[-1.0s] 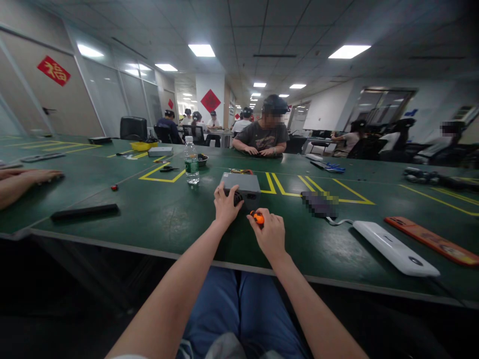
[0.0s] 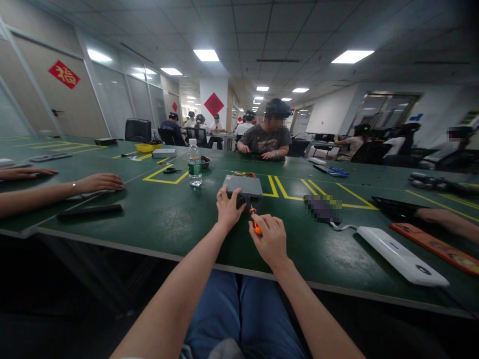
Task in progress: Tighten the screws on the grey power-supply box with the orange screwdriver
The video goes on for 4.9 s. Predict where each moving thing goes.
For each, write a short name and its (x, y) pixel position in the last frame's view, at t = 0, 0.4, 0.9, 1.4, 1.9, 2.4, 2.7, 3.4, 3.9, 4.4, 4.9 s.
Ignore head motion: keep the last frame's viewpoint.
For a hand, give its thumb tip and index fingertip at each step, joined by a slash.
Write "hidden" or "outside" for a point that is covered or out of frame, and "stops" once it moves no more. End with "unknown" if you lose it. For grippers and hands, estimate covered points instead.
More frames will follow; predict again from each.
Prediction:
orange screwdriver: (255, 221) (254, 222) (254, 222) (254, 223) (253, 223) (252, 222) (253, 221) (247, 222) stops
right hand: (253, 224)/(251, 217) (252, 225)/(250, 217) (251, 225)/(249, 218) (251, 225)/(249, 218) (251, 226)/(248, 219) (248, 227)/(249, 218) (250, 226)/(250, 217) (244, 230)/(242, 221) (241, 233)/(237, 222) (241, 235)/(237, 220) (239, 236)/(234, 223)

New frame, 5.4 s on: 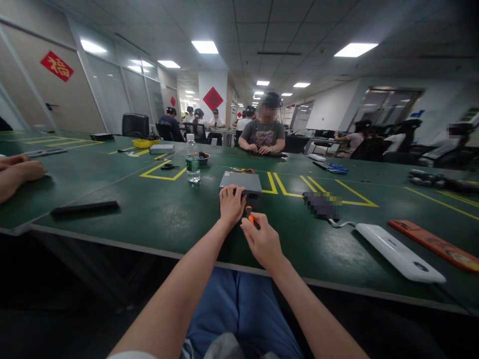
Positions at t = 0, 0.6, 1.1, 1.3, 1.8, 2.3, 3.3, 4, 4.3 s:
right hand: (245, 227)/(242, 220) (249, 223)/(253, 217) (252, 222)/(254, 223) (250, 226)/(248, 218) (248, 226)/(243, 219) (245, 226)/(241, 217) (246, 225)/(241, 218) (248, 222)/(246, 218) (252, 221)/(250, 215)

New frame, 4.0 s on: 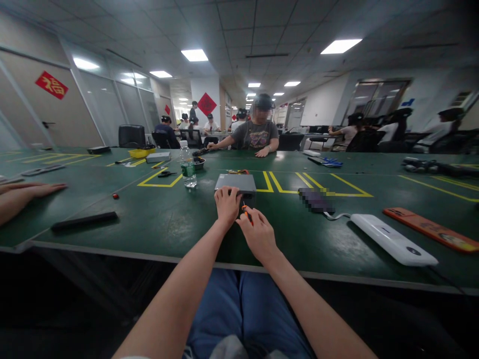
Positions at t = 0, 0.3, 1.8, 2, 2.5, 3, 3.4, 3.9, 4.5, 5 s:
orange screwdriver: (245, 213) (246, 210) (247, 215) (247, 214) (246, 218) (248, 217) (247, 215) (242, 214) (243, 221) (261, 223)
right hand: (242, 222)/(240, 218) (247, 221)/(244, 215) (245, 220)/(240, 216) (244, 220)/(241, 215) (243, 220)/(247, 221) (242, 221)/(246, 215) (242, 221)/(244, 215) (237, 222)/(239, 219) (239, 222)/(238, 217) (257, 227)/(252, 221)

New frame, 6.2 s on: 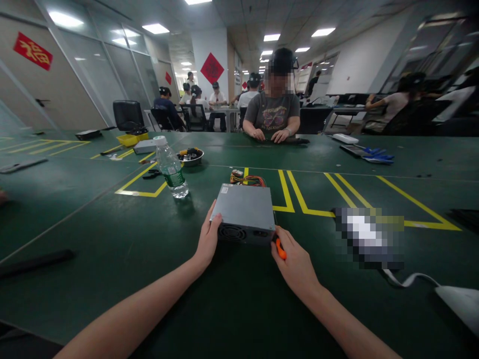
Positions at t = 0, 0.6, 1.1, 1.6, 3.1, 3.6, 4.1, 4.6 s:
orange screwdriver: (279, 245) (278, 245) (281, 247) (283, 247) (270, 316) (254, 315) (263, 304) (257, 315)
grey power-supply box: (245, 212) (246, 211) (246, 211) (249, 213) (244, 228) (243, 228) (246, 225) (247, 225)
right hand: (274, 244)/(270, 227) (274, 243)/(271, 225) (277, 246)/(272, 226) (279, 246)/(276, 226) (266, 317)/(261, 309) (249, 326)/(248, 306) (254, 320)/(251, 308) (250, 335)/(248, 315)

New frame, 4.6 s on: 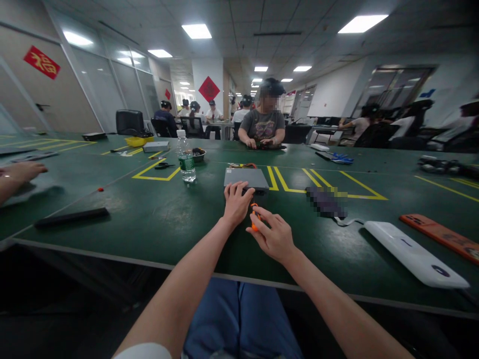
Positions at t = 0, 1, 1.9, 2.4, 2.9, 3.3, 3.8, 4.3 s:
orange screwdriver: (254, 217) (254, 215) (261, 213) (260, 213) (261, 219) stops
right hand: (251, 229)/(250, 218) (251, 229)/(247, 218) (257, 222)/(257, 215) (256, 226)/(253, 218) (260, 222)/(260, 218) stops

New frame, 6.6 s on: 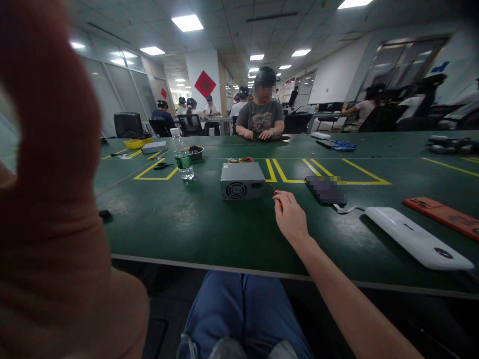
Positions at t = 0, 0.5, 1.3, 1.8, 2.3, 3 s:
orange screwdriver: (278, 198) (279, 198) (281, 201) (264, 204) (276, 205) (269, 202)
right hand: (277, 201)/(273, 198) (278, 200)/(273, 193) (278, 205)/(276, 200) (265, 211)/(260, 208) (275, 208)/(272, 206) (269, 212)/(268, 206)

